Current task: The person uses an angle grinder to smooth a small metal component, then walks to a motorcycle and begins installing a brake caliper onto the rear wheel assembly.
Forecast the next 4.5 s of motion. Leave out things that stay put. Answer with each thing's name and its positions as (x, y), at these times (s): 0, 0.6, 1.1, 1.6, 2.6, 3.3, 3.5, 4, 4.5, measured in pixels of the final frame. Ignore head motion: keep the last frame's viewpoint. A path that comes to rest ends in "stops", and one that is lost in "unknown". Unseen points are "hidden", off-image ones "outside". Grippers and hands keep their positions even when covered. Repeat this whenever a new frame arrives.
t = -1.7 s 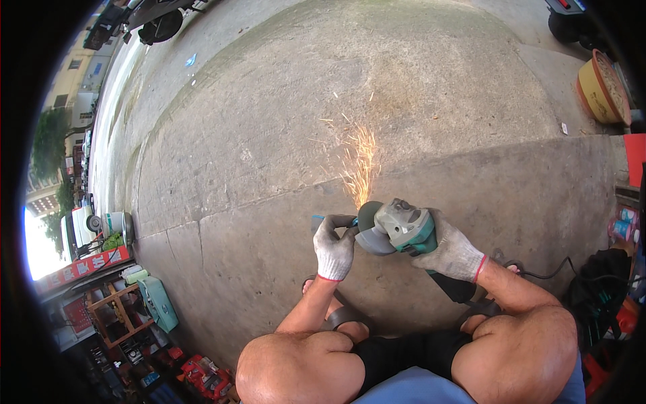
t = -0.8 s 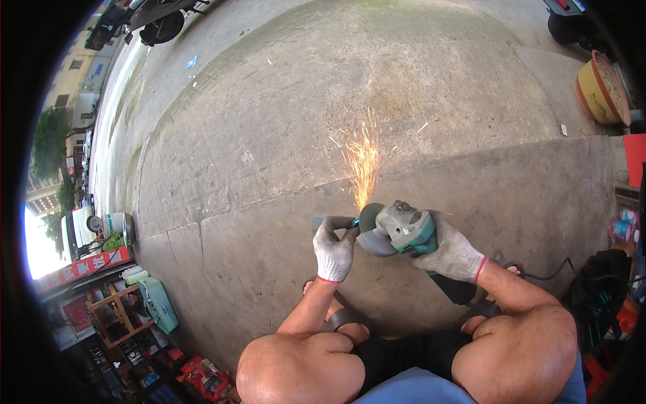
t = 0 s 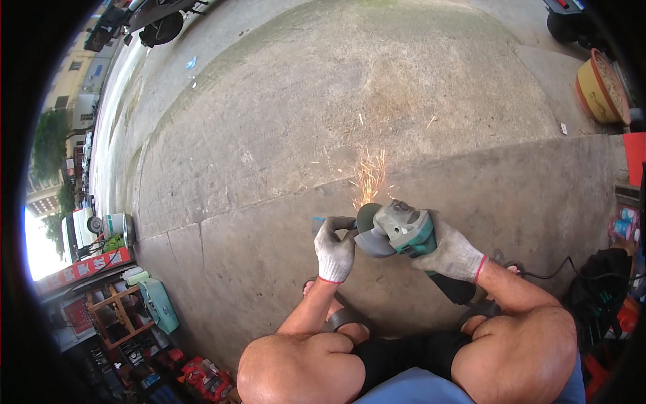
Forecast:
teal and gray angle grinder: (414, 237) (413, 238) (416, 237) (425, 229) (417, 235) (418, 237) (414, 238) (416, 235) (418, 232)

